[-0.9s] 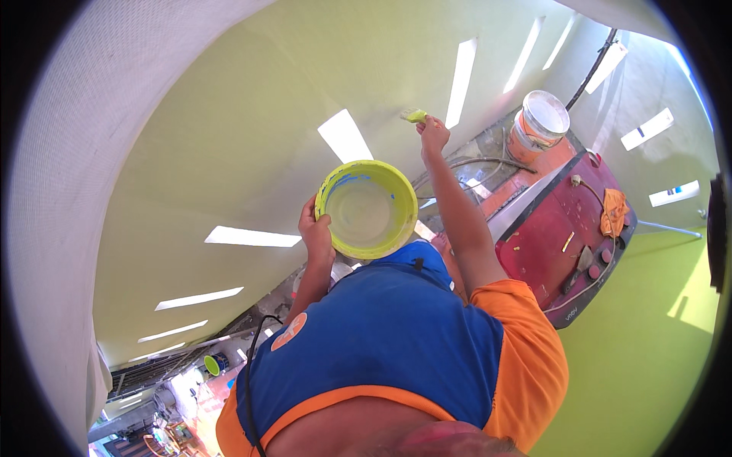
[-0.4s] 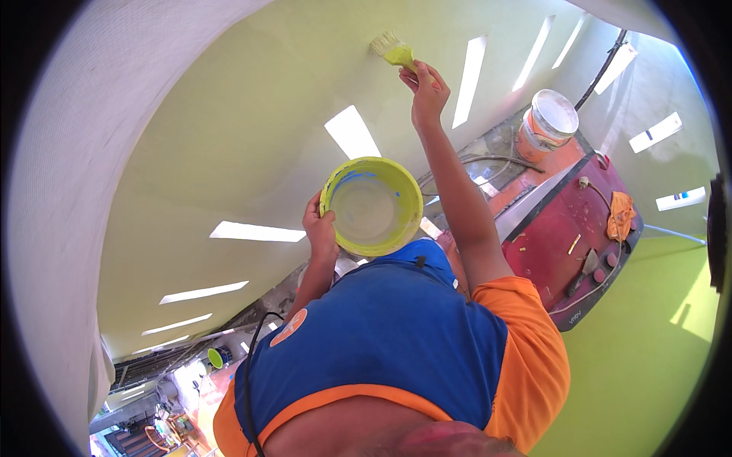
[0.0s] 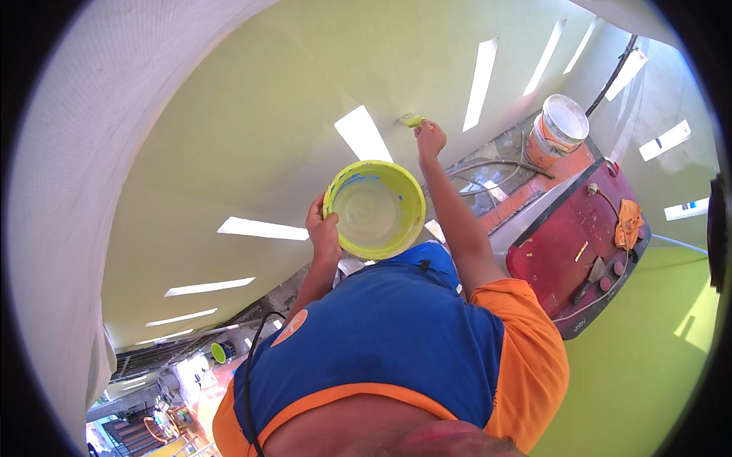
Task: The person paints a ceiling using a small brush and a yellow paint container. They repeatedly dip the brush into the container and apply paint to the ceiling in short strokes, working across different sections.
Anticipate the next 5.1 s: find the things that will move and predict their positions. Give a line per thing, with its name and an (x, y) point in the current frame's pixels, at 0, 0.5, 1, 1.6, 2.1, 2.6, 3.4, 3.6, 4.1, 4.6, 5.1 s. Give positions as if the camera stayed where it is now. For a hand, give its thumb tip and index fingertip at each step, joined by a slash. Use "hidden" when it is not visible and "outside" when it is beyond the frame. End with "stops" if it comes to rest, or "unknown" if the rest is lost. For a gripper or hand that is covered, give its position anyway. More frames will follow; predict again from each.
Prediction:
small paintbrush: (414, 121) (411, 106) (395, 23) (403, 85) (405, 52) outside (380, 21) (401, 110) (376, 36) (414, 118) (412, 45)
right hand: (424, 117)/(422, 117) (425, 111)/(419, 109) (416, 26)/(407, 27) (414, 81)/(410, 83) (420, 51)/(413, 51) (415, 11)/(405, 10) (406, 35)/(394, 32) (412, 112)/(407, 112) (400, 54)/(391, 53) (421, 117)/(418, 120) (433, 55)/(423, 53)

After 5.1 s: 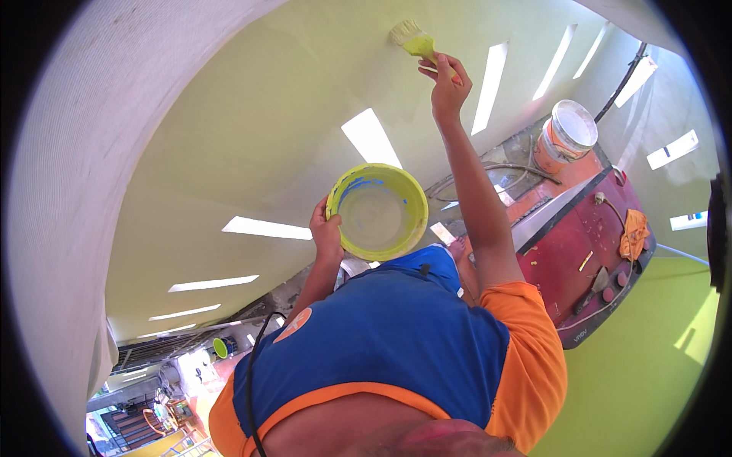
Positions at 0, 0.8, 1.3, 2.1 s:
small paintbrush: (422, 48) (437, 40) (442, 2) outside
right hand: (443, 59)/(433, 56) (456, 50)/(448, 48) (464, 14)/(453, 11) (454, 10)/(443, 8)

